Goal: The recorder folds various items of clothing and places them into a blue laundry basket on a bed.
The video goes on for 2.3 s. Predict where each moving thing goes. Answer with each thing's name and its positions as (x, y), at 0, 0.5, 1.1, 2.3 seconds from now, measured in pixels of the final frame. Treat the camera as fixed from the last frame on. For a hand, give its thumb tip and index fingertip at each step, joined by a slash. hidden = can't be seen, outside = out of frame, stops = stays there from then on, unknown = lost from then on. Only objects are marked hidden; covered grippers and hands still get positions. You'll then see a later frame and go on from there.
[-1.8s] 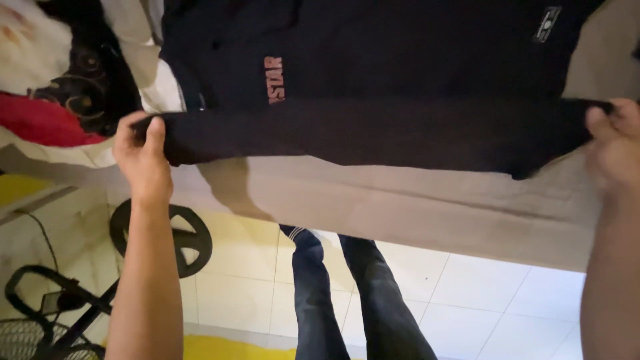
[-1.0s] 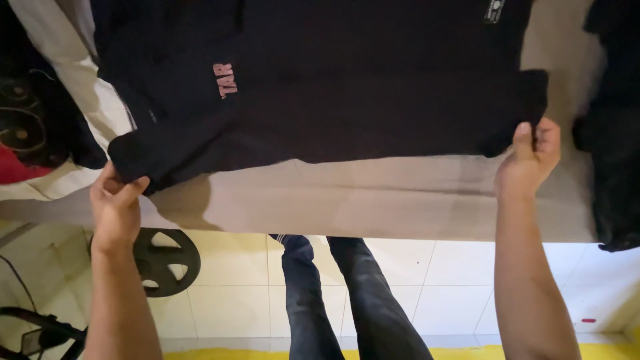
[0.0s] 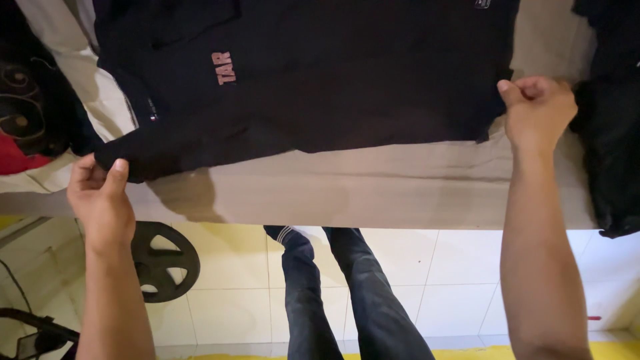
black T-shirt with pink lettering: (312, 82) (334, 119) (334, 126) (328, 132)
left hand: (121, 165)/(104, 157) (163, 232)/(147, 214) (187, 230)/(179, 231) (166, 249)/(164, 235)
right hand: (507, 87)/(521, 88) (530, 205)/(538, 205) (511, 218)/(516, 206) (513, 228)/(515, 219)

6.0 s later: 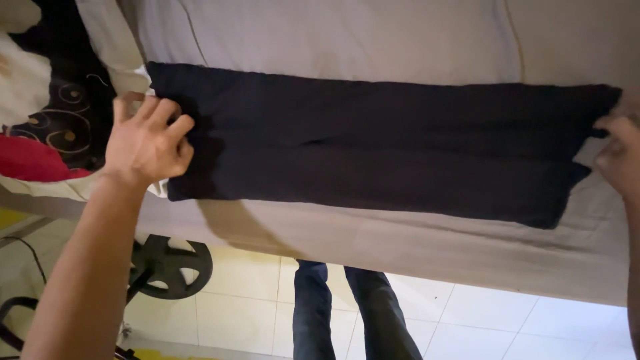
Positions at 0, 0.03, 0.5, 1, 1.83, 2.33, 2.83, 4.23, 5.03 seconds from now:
black T-shirt with pink lettering: (375, 143) (374, 142) (369, 140) (367, 152) (382, 137) (383, 138) (362, 122) (447, 113) (456, 127)
left hand: (182, 135)/(182, 129) (181, 135)/(179, 128) (249, 144)/(246, 99) (218, 156)/(209, 142) (217, 70)/(205, 49) (252, 109)/(232, 66) (183, 85)/(171, 81) (394, 63)/(367, 37) (333, 127)/(323, 114)
right hand: (607, 144)/(600, 132) (615, 144)/(609, 137) (546, 139)/(577, 120) (574, 167)/(587, 154) (588, 95)/(610, 78) (520, 105)/(565, 67) unknown

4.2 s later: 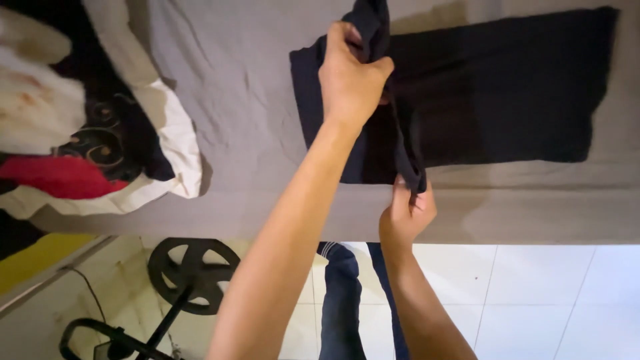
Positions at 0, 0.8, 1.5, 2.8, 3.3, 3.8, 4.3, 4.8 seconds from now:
black T-shirt with pink lettering: (440, 100) (447, 116) (556, 108) (446, 347) outside outside outside outside
left hand: (386, 61)/(359, 41) (334, 130)/(323, 119) (595, 118)/(548, 81) outside/(371, 338) outside outside outside outside
right hand: (401, 178)/(400, 169) (402, 160)/(421, 132) (517, 104)/(499, 84) (508, 353)/(508, 300) unknown

